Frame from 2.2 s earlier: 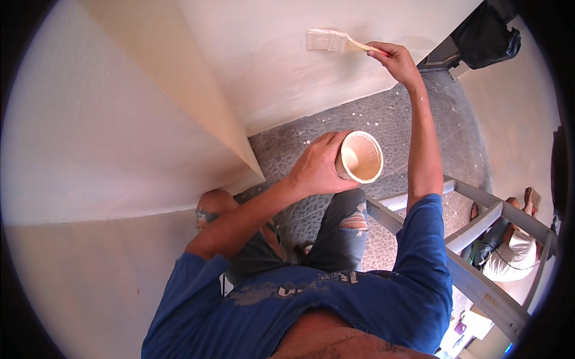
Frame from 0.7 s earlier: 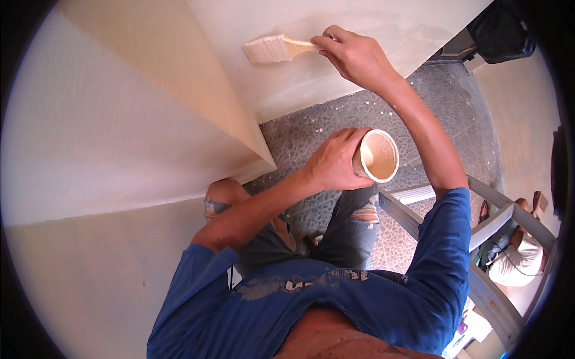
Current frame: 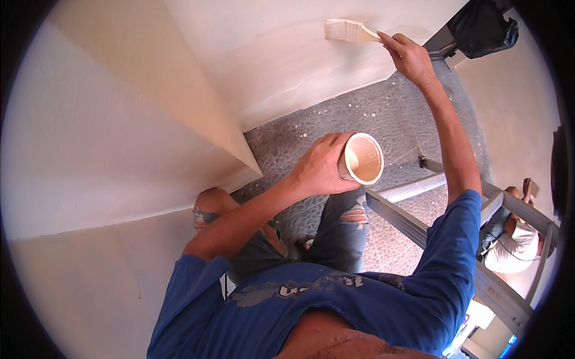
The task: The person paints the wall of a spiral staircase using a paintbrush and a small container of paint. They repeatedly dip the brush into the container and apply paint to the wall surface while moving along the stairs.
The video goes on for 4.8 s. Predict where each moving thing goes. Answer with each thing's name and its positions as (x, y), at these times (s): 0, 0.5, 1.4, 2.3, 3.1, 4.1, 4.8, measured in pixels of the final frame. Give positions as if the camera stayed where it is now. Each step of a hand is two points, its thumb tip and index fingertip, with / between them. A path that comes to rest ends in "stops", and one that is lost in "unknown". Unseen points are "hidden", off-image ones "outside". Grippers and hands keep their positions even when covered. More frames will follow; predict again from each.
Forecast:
paintbrush with orange-tipped handle: (358, 32) (306, 50) (376, 31) (413, 39) (445, 43) (416, 34) (385, 42)
small round paint container: (361, 159) (361, 161) (357, 159) (356, 157) (358, 161) (355, 164) (348, 156)
right hand: (390, 47)/(381, 33) (350, 57)/(334, 42) (402, 46)/(396, 34) (434, 56)/(432, 47) (437, 53)/(442, 56) (409, 44)/(409, 46) (390, 60)/(387, 61)

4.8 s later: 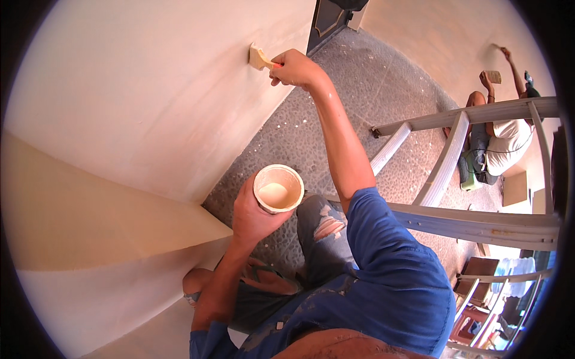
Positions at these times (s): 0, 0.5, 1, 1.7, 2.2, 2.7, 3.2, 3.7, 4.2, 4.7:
paintbrush with orange-tipped handle: (261, 58) (337, 15) (309, 14) (245, 58) (214, 92) (186, 134) (155, 150) (147, 152) (199, 86) (256, 39)
small round paint container: (278, 188) (285, 189) (289, 193) (278, 190) (280, 192) (278, 197) (288, 187) (286, 187) stops
left hand: (291, 201)/(269, 173) (297, 205)/(273, 171) (300, 210)/(274, 172) (293, 207)/(267, 172) (295, 208)/(271, 175) (295, 203)/(272, 174) (300, 204)/(275, 170) (299, 202)/(272, 168) (293, 200)/(273, 173) (294, 201)/(270, 169)
right hand: (274, 73)/(273, 74) (331, 29)/(336, 30) (307, 27)/(311, 27) (249, 79)/(254, 82) (226, 114)/(232, 120) (208, 151)/(216, 157) (183, 146)/(176, 142) (172, 143)/(165, 137) (226, 75)/(222, 72) (280, 37)/(277, 34)

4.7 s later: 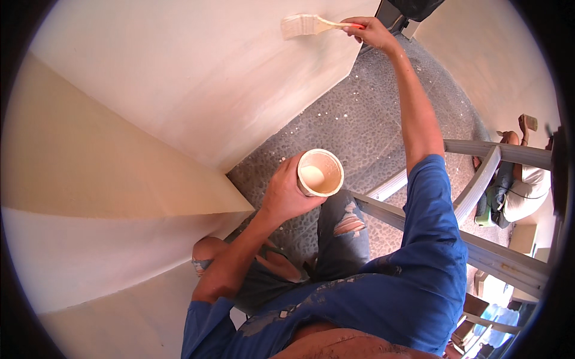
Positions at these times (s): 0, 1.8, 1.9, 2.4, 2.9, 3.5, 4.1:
paintbrush with orange-tipped handle: (317, 24) (343, 116) (338, 132) (327, 149) stops
small round paint container: (320, 173) (298, 158) (294, 156) stops
left hand: (326, 190)/(311, 154) (314, 174)/(295, 145) (312, 170)/(292, 144) (304, 168)/(286, 144) (302, 168)/(286, 147) (305, 170)/(289, 146) (306, 171)/(290, 147)
right hand: (342, 28)/(338, 25) (345, 135)/(340, 133) (341, 152)/(338, 149) (333, 168)/(333, 162) stops

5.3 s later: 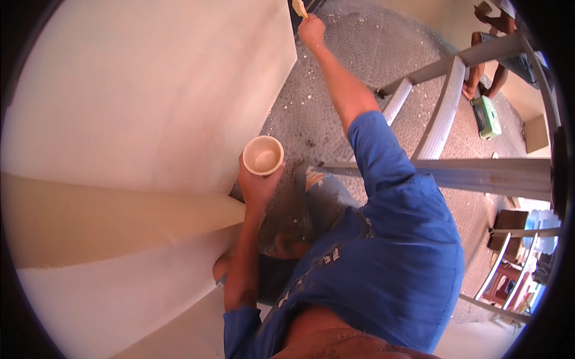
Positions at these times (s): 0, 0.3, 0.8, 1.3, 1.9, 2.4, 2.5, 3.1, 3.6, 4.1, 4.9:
paintbrush with orange-tipped handle: (299, 8) outside (271, 6) (231, 62) (249, 83) (232, 143) (229, 146) (230, 164) (233, 162) (234, 164) (243, 145)
small round paint container: (262, 155) (270, 171) (260, 182) (253, 186) (241, 175) (238, 176) (239, 174) (242, 174) (242, 173) (242, 175) (229, 177)
left hand: (282, 163)/(255, 147) (288, 178)/(258, 157) (276, 190)/(248, 167) (272, 193)/(242, 174) (259, 179)/(231, 168) (257, 175)/(226, 167) (258, 174)/(227, 166) (257, 173)/(230, 164) (257, 173)/(231, 163) (256, 174)/(232, 165) (247, 173)/(217, 168)
right hand: (304, 17)/(304, 17) outside (273, 16)/(275, 17) (245, 82)/(241, 71) (276, 68)/(275, 70) (233, 121)/(235, 120) (227, 127)/(230, 126) (224, 154)/(225, 147) (227, 151)/(229, 144) (232, 154)/(231, 147) (254, 112)/(258, 118)

